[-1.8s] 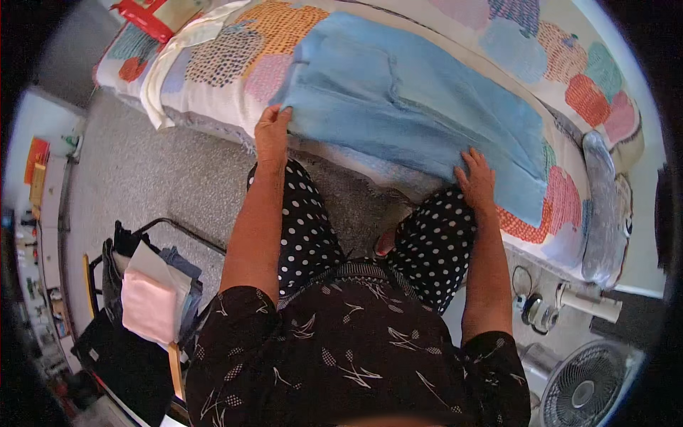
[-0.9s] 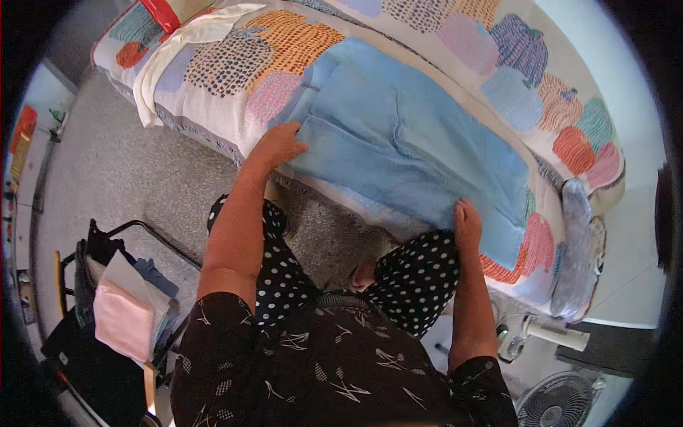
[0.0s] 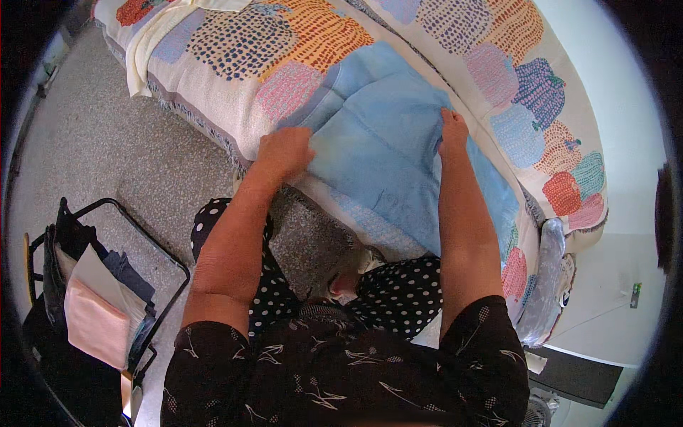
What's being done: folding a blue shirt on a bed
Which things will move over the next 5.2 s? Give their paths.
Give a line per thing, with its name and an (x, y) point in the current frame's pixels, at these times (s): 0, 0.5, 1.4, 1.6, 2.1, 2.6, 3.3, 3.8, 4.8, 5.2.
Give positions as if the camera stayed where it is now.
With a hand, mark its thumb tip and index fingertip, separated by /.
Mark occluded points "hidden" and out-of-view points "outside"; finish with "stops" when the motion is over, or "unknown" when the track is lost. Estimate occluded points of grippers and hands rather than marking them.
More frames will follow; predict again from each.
light blue shirt: (403, 158) (406, 159) (410, 161) (414, 168) (416, 171) (413, 165) (407, 167) (407, 164) (417, 171) (414, 159)
left hand: (307, 152)/(303, 143) (300, 144)/(294, 142) (305, 152)/(294, 142) (302, 148)/(294, 139) (290, 144)/(283, 134) (290, 140)/(288, 131) (268, 122)/(266, 116) (360, 167)/(358, 131) (353, 145)/(343, 106) (366, 163)/(362, 128)
right hand: (445, 108)/(444, 111) (367, 142)/(375, 114) (334, 163)/(346, 132) (323, 206)/(332, 172) (436, 210)/(453, 207) (313, 181)/(331, 150) (318, 217)/(315, 187) (352, 177)/(361, 152) (383, 220)/(405, 200) (428, 181)/(430, 172)

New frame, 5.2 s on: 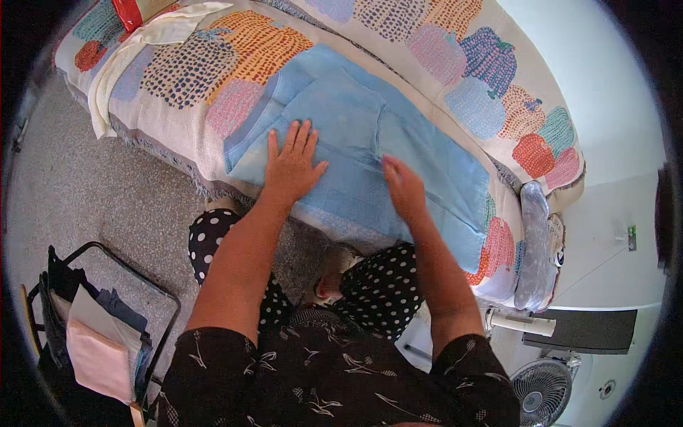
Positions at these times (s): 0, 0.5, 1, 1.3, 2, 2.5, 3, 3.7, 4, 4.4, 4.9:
light blue shirt: (368, 149) (355, 147) (361, 146) stops
left hand: (323, 163)/(313, 130) (325, 169)/(315, 136) (327, 167)/(318, 133) (324, 164)/(314, 132) (340, 139)/(341, 147) (344, 137)/(345, 149) (349, 148)/(346, 151) (349, 147)/(350, 149) (337, 150)/(335, 149) (345, 148)/(341, 122) (354, 149)/(346, 117)
right hand: (386, 168)/(387, 160) (363, 94)/(374, 91) (376, 93)/(378, 93) (387, 105)/(387, 108) (357, 159)/(356, 151) (350, 146)/(349, 144) (357, 150)/(347, 140) (350, 151)/(346, 143) (352, 151)/(346, 139) (382, 102)/(374, 93) (385, 108)/(388, 101)

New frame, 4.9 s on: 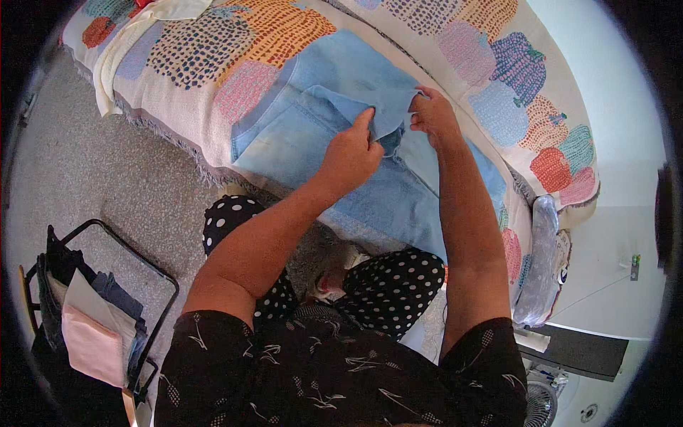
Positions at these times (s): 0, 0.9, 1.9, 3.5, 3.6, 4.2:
left hand: (372, 145)/(366, 110) (369, 130)/(354, 103) (316, 156)/(317, 134) (320, 153)/(316, 138) (320, 153)/(316, 138) (321, 166)/(317, 137)
right hand: (408, 103)/(411, 96) (380, 129)/(381, 118) (393, 97)/(387, 103) (433, 81)/(408, 89) (434, 82)/(407, 90) (417, 106)/(428, 105)

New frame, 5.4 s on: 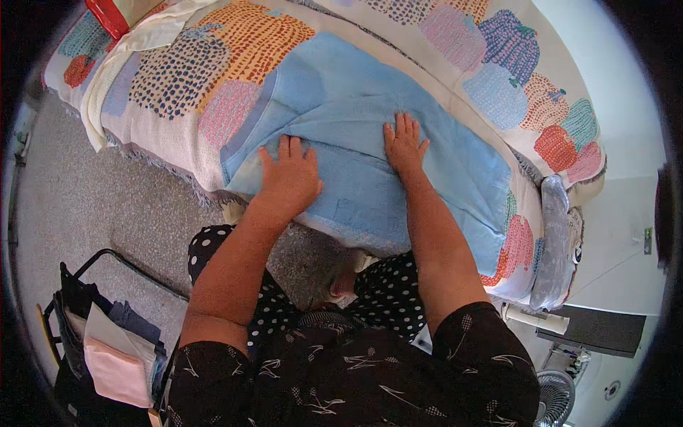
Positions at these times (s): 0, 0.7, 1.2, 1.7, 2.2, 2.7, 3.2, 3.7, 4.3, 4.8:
light blue shirt: (368, 147) (391, 150) (392, 155) (384, 151) (391, 156) (399, 159) (415, 183) (417, 183) (413, 177) (410, 169)
left hand: (316, 181)/(306, 150) (346, 155)/(336, 121) (343, 165)/(337, 129) (343, 163)/(327, 126) (350, 167)/(342, 128) (344, 181)/(341, 144) (379, 167)/(381, 130) (364, 173)/(370, 145) (360, 177)/(369, 151) (361, 180)/(365, 154)
right hand: (389, 128)/(403, 116) (395, 151)/(408, 137) (345, 140)/(355, 115) (394, 142)/(408, 126) (387, 174)/(408, 149) (387, 156)/(406, 141) (448, 210)/(463, 199) (478, 210)/(491, 203) (499, 178)/(505, 182) (498, 160)/(499, 162)

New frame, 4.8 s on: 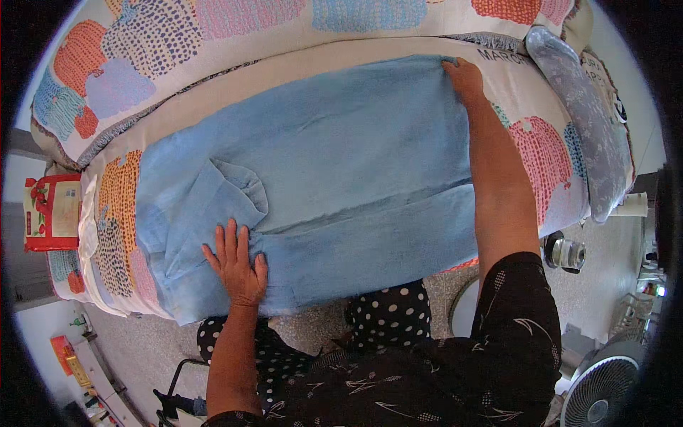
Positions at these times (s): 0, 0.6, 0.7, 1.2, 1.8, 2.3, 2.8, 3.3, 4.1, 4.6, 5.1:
light blue shirt: (312, 190) (308, 194) (311, 193) (310, 194) (325, 199) (320, 207) (296, 199) (274, 196) (262, 202) (295, 196) (289, 205)
left hand: (257, 253)/(242, 228) (256, 252)/(240, 229) (257, 252)/(242, 228) (262, 251)/(248, 225) (256, 244)/(244, 220) (256, 241)/(241, 217) (274, 243)/(252, 215) (237, 256)/(210, 232) (194, 230)/(172, 217) (166, 157)/(158, 164) (152, 148)/(153, 138)
right hand: (441, 66)/(450, 65) (412, 82)/(419, 60) (404, 97)/(406, 74) (412, 76)/(418, 60) (461, 160)/(466, 133) (450, 208)/(459, 180) (443, 215)/(457, 189) (452, 214)/(466, 188) (249, 217)/(240, 187) (245, 227)/(238, 195) (247, 227)/(239, 196)

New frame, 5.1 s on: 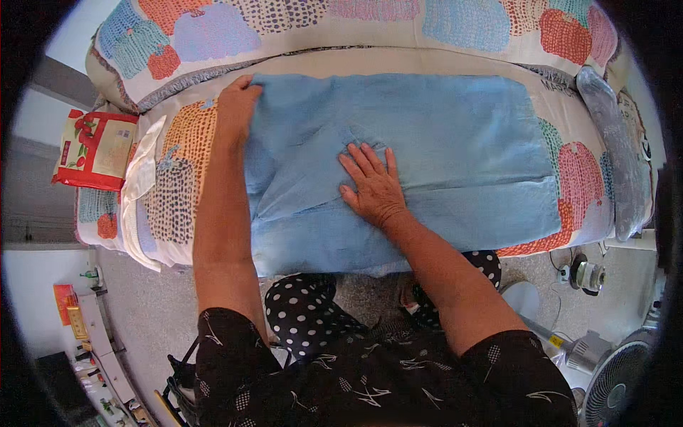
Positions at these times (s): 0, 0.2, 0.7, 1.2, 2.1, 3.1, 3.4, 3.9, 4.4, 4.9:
light blue shirt: (395, 173) (394, 177) (399, 181) (405, 180) (425, 171) (422, 154) (428, 175) (420, 184) (408, 189) (395, 199)
left hand: (260, 92)/(261, 85) (293, 154)/(301, 146) (321, 161)/(311, 162) (296, 133)/(297, 130) (280, 132)/(290, 124) (218, 139)/(228, 130) (201, 156)/(218, 139) (220, 160)/(232, 148) (215, 166)/(225, 149) (378, 195)/(380, 171)
right hand: (346, 188)/(346, 157) (340, 186)/(341, 155) (345, 184)/(346, 151) (348, 184)/(348, 153) (383, 171)/(378, 152) (517, 81)/(516, 78) (537, 118)/(535, 113) (545, 145)/(541, 140) (544, 158)/(543, 143) (514, 155)/(513, 143)

